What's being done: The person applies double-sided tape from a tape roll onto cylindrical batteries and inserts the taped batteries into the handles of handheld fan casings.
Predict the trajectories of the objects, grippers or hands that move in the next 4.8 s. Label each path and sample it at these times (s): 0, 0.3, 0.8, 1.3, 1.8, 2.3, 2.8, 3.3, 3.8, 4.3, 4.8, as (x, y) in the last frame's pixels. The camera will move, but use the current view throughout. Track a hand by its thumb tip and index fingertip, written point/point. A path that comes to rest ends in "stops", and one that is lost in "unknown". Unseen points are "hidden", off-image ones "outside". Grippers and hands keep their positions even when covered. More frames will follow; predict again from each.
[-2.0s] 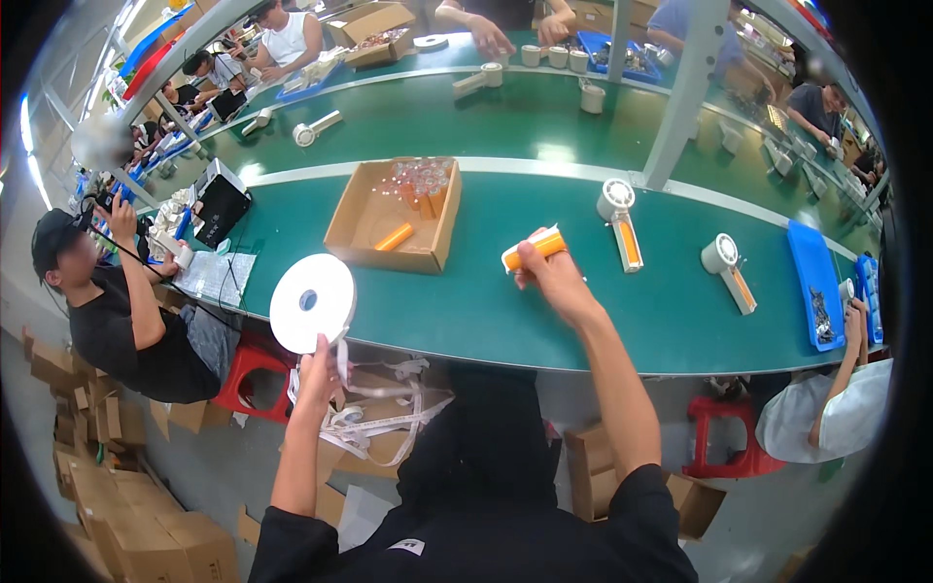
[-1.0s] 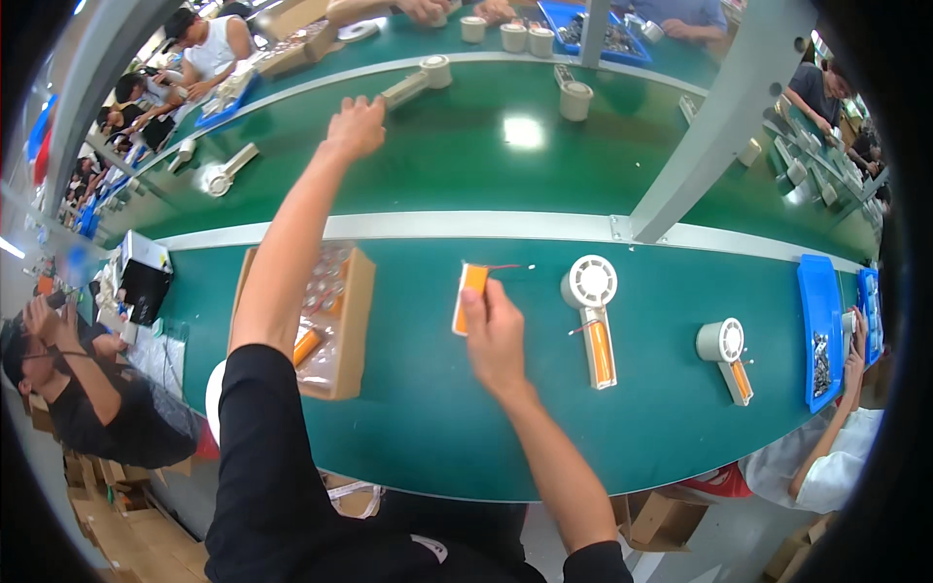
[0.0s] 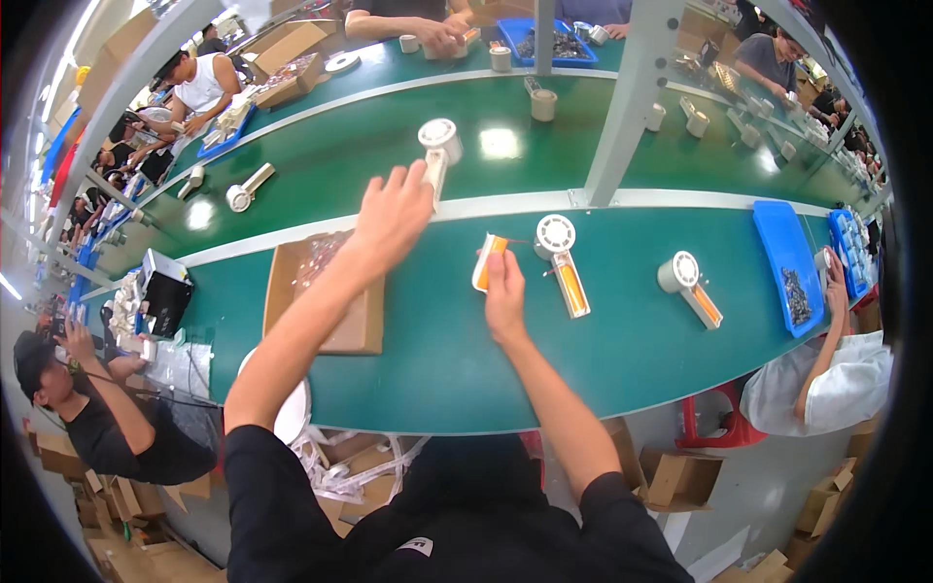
orange cylindrical battery: (491, 262) (543, 362) (548, 379) (559, 378) (526, 370) (523, 386) (518, 383) (518, 385) (516, 386) (525, 388) (538, 383)
white handheld fan casing: (436, 159) (447, 301) (483, 352) (492, 352) (494, 352) (497, 361) stops
left hand: (413, 210)/(414, 190) (433, 361)/(436, 345) (511, 414)/(509, 402) (513, 349)/(491, 303) (500, 328)/(479, 296) (500, 328)/(492, 299) stops
right hand: (495, 253)/(479, 254) (556, 353)/(526, 349) (566, 371)/(537, 360) (563, 376)/(556, 350) (519, 370)/(529, 338) (516, 386)/(520, 359) (511, 381)/(514, 356) (510, 383)/(513, 362) (519, 381)/(513, 363) (525, 397)/(519, 368) (544, 388)/(550, 363)

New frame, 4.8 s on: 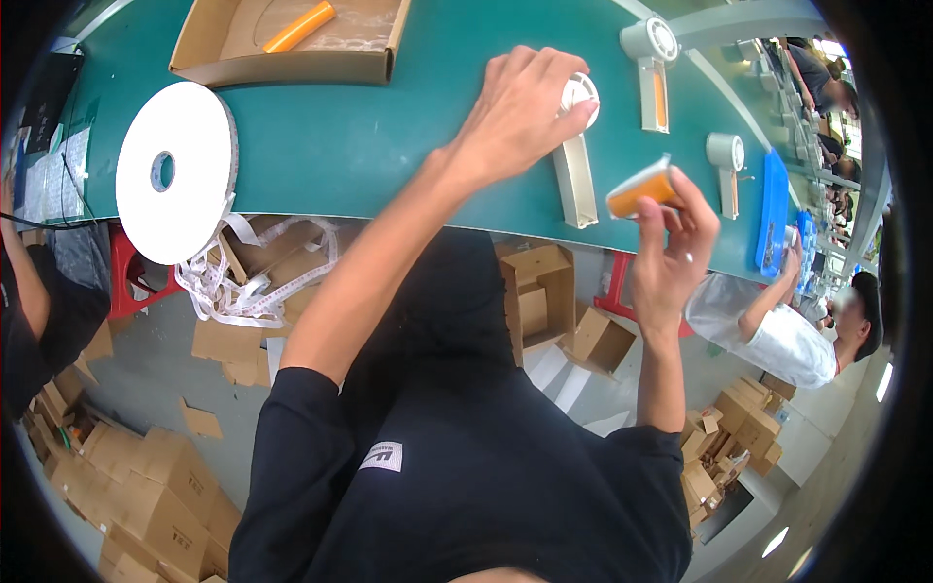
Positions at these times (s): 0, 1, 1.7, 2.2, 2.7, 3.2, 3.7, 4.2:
orange cylindrical battery: (641, 191) (581, 186) (635, 192) (611, 187) (582, 189) (581, 196) (580, 200) (684, 210)
white handheld fan casing: (574, 149) (574, 148) (576, 151) (575, 151) (572, 152) (572, 157) (583, 163) (703, 192)
left hand: (588, 109)/(580, 72) (591, 112)/(580, 73) (593, 113)/(585, 76) (597, 114)/(587, 76) (595, 115)/(585, 77) (594, 119)/(587, 81) (603, 158)/(596, 84) (332, 3)/(315, 2)
right hand: (643, 200)/(676, 175) (588, 183)/(580, 157) (633, 210)/(664, 182) (615, 197)/(626, 162) (587, 172)/(582, 149) (583, 250)/(576, 153) (570, 246)/(585, 155) (656, 229)/(699, 182)

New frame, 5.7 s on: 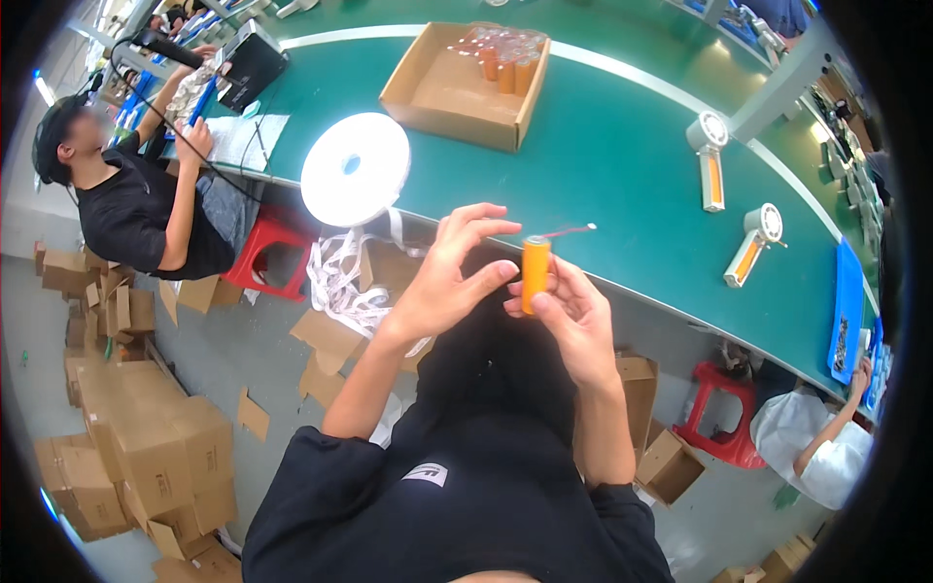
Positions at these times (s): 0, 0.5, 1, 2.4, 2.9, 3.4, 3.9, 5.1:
white double-sided tape roll: (354, 168) (358, 163) (408, 207) (473, 266) (489, 259) (493, 280) (490, 276) (510, 295)
orange cylindrical battery: (535, 274) (545, 309) (483, 302) (552, 326) (562, 324) (575, 315) (597, 334) (566, 385)
left hand: (509, 268)/(514, 234) (353, 234)/(346, 165) (435, 291)/(397, 220) (493, 351)/(473, 272) (522, 346)/(491, 272) (506, 356)/(491, 294) (527, 352)/(493, 285) (517, 377)/(505, 307)
right hand: (534, 297)/(533, 250) (537, 328)/(538, 291) (469, 340)/(470, 301) (535, 346)/(555, 302) (545, 339)/(561, 297) (557, 329)/(579, 289) (574, 336)/(608, 319) (534, 350)/(576, 351)

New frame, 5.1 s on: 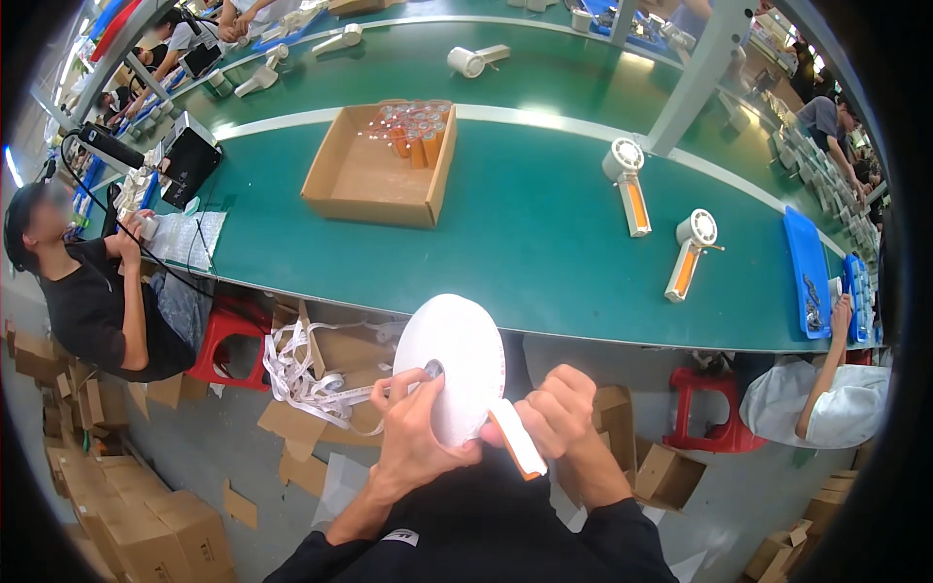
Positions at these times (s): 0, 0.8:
white double-sided tape roll: (446, 369) (436, 349)
orange cylindrical battery: (516, 442) (561, 397)
left hand: (473, 441)/(445, 380) (448, 433)/(436, 363)
right hand: (477, 417)/(520, 408) (531, 429)/(543, 399)

